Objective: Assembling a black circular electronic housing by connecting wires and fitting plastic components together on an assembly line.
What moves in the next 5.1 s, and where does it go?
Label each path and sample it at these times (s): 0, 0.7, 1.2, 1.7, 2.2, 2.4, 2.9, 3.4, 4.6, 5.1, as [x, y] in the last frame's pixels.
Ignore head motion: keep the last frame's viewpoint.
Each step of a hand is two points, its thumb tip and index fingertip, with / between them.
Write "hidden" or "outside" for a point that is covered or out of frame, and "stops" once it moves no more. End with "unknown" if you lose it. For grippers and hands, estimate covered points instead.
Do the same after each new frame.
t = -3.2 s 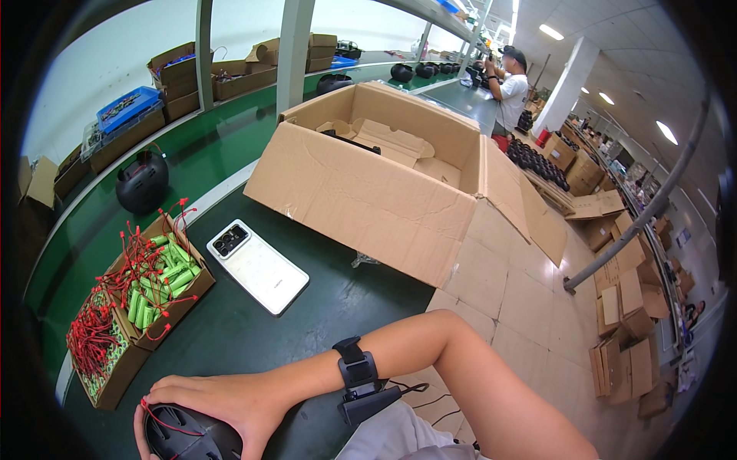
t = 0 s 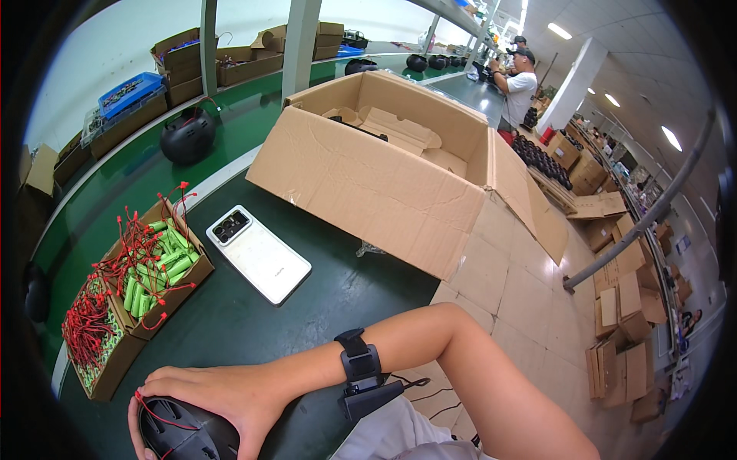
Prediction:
black round housing with wires: [190, 432] [214, 441] [259, 382] [61, 154] [131, 171] [137, 172] [155, 148] stops
right hand: outside/[148, 403] outside/[153, 377] outside/[162, 368] unknown

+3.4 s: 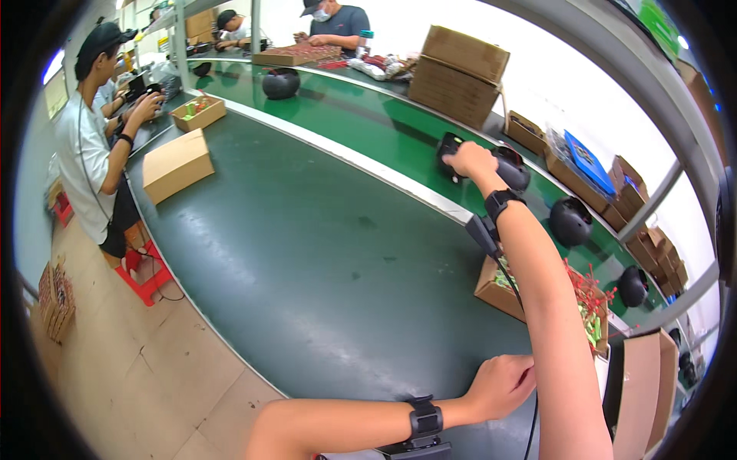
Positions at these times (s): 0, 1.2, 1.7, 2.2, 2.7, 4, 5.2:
black half shell with wires: [451, 155] [527, 386] [531, 391] [532, 391] [543, 386] [534, 403] [526, 420]
left hand: [538, 371]/[530, 375] [532, 368]/[552, 332] [534, 415]/[567, 360] [546, 423]/[544, 394] [539, 414]/[555, 390] [544, 402]/[536, 407] [534, 418]/[549, 412]
right hand: [445, 160]/[464, 153] [509, 443]/[523, 430] [547, 406]/[552, 392] [546, 417]/[556, 410] [568, 426]/[574, 405] [571, 393]/[579, 385] [552, 411]/[553, 381]

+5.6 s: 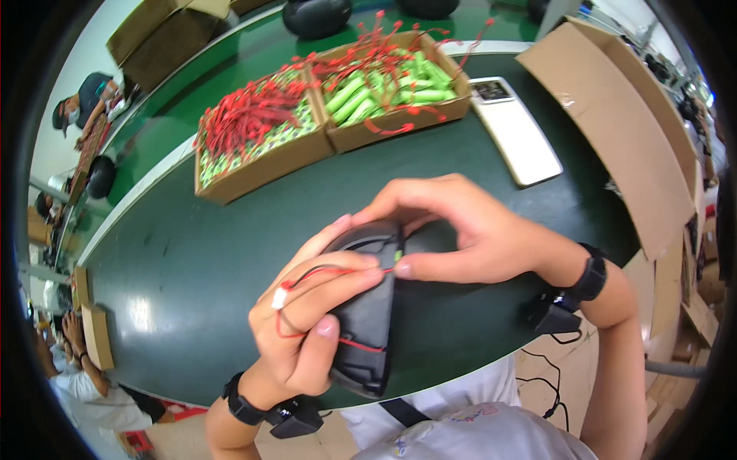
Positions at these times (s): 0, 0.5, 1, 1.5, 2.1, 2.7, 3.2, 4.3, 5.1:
black half shell with wires: [364, 308] [332, 287] [326, 278] [335, 281] [334, 300] [338, 296] [336, 296] [342, 309] [345, 301]
plain black half shell: hidden hidden [614, 79] [600, 72] [546, 238] [447, 295] [445, 330] [420, 304] [416, 293]
left hand: [341, 322]/[378, 274] [297, 304]/[316, 253] [290, 288]/[318, 245] [303, 293]/[330, 249] [318, 291]/[348, 247] [315, 296]/[345, 252] [314, 303]/[343, 252] [332, 324]/[360, 266] [336, 341]/[361, 287]
right hand: [399, 267]/[370, 224] [617, 145]/[611, 40] [656, 109]/[645, 97] [605, 99]/[606, 94] [535, 306]/[580, 289] [462, 324]/[450, 155] [475, 274]/[451, 209] [407, 268]/[356, 203] [418, 210]/[343, 219]

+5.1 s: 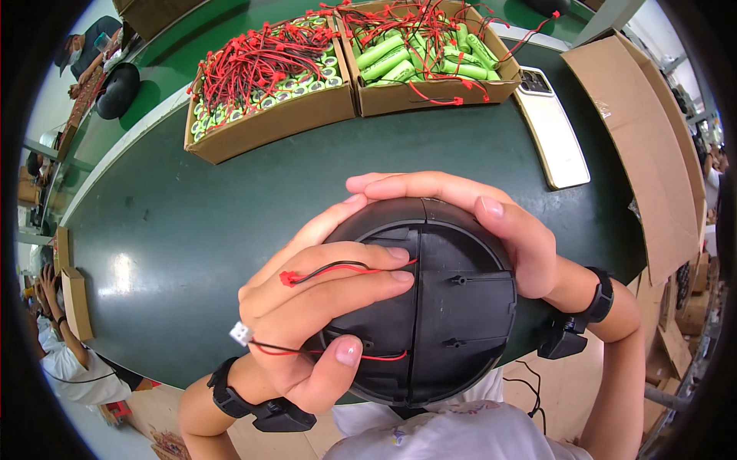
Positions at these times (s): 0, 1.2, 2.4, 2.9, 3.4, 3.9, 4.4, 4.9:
black half shell with wires: [374, 301] [399, 233] [377, 253] [431, 199] [421, 210] [381, 240] [384, 238] [394, 259]
plain black half shell: [465, 301] [483, 257] [463, 296] [523, 246] [509, 293] [428, 324] [424, 329] [438, 348]
left hand: [362, 352]/[390, 283] [443, 341]/[343, 146] [405, 387]/[372, 157] [429, 385]/[315, 122] [431, 384]/[280, 118] [392, 372]/[352, 129] [387, 371]/[363, 135] [433, 380]/[412, 190]
right hand: [481, 202]/[373, 195] [525, 141]/[438, 117] [548, 158]/[413, 141] [514, 135]/[451, 146] [481, 171]/[428, 177] [460, 383]/[441, 130] [446, 372]/[411, 150] [441, 389]/[418, 258]

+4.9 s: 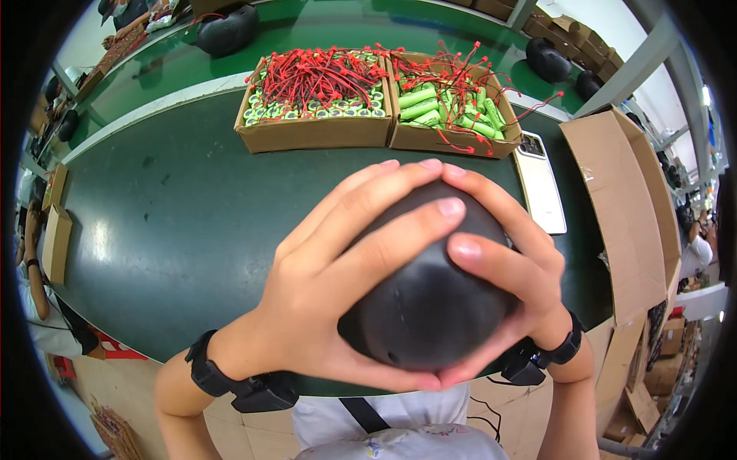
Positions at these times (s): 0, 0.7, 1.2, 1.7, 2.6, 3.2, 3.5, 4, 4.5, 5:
black half shell with wires: [420, 247] [377, 265] [344, 248] [338, 219] [424, 41] [385, 10] [385, 17] outside stops
plain black half shell: [443, 322] [429, 299] [350, 350] [374, 322] [499, 38] [405, 15] [404, 20] outside stops
left hand: [424, 369]/[451, 193] [393, 370]/[410, 175] [264, 270]/[381, 175] [176, 240]/[327, 165] [345, 255]/[353, 141] [394, 282]/[409, 213] [389, 281]/[405, 219] [382, 250]/[403, 206] [401, 285]/[421, 227] [412, 245]/[439, 228]
right hand: [431, 377]/[454, 230] [483, 292]/[493, 230] [545, 246]/[535, 232] [491, 321]/[482, 169] [531, 100]/outside [383, 19]/[412, 8] [381, 19]/[417, 14] outside [377, 261]/[364, 296] [404, 233]/[379, 266]

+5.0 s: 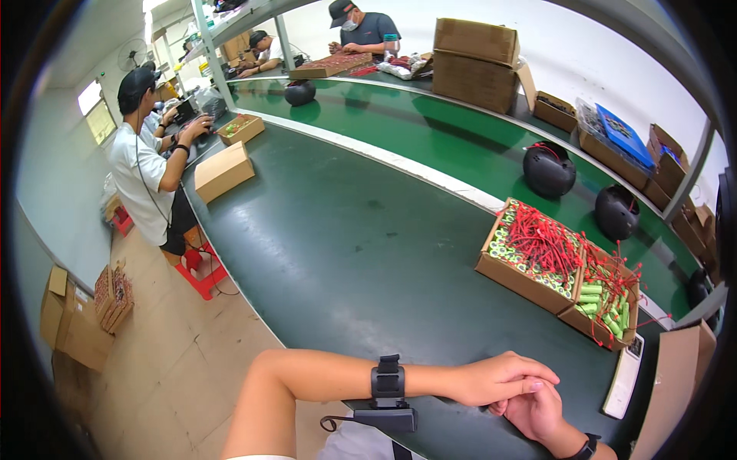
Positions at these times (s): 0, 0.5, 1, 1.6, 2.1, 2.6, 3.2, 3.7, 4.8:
black round housing with wires: [548, 169] [548, 169] [548, 169] [570, 181] [538, 311] [543, 389] [543, 380] [505, 357] [483, 342]
left hand: [539, 384]/[556, 380] [542, 357]/[551, 372] [534, 345]/[542, 361] [548, 352]/[546, 361] [545, 363]/[542, 257] [500, 424]/[566, 326] [495, 424]/[558, 322] [482, 412]/[527, 295] [482, 389]/[530, 287]
right hand: [533, 374]/[504, 387] [540, 386]/[521, 393] [570, 165]/[603, 153] [568, 176]/[584, 176] [601, 380]/[636, 234] [529, 448]/[586, 336] [520, 439]/[584, 335] [497, 422]/[573, 324] [498, 403]/[573, 314]

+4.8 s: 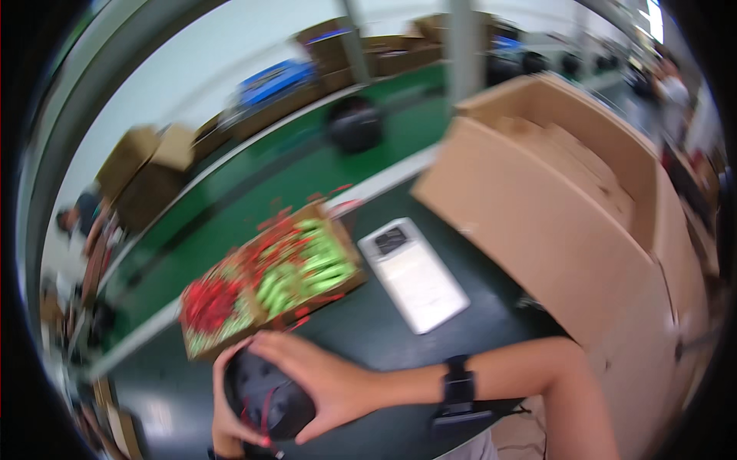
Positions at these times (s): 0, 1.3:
black round housing with wires: [268, 394] [322, 365]
left hand: [283, 431]/[248, 335] [324, 425]/[260, 334]
right hand: [307, 428]/[266, 334] [367, 418]/[306, 308]

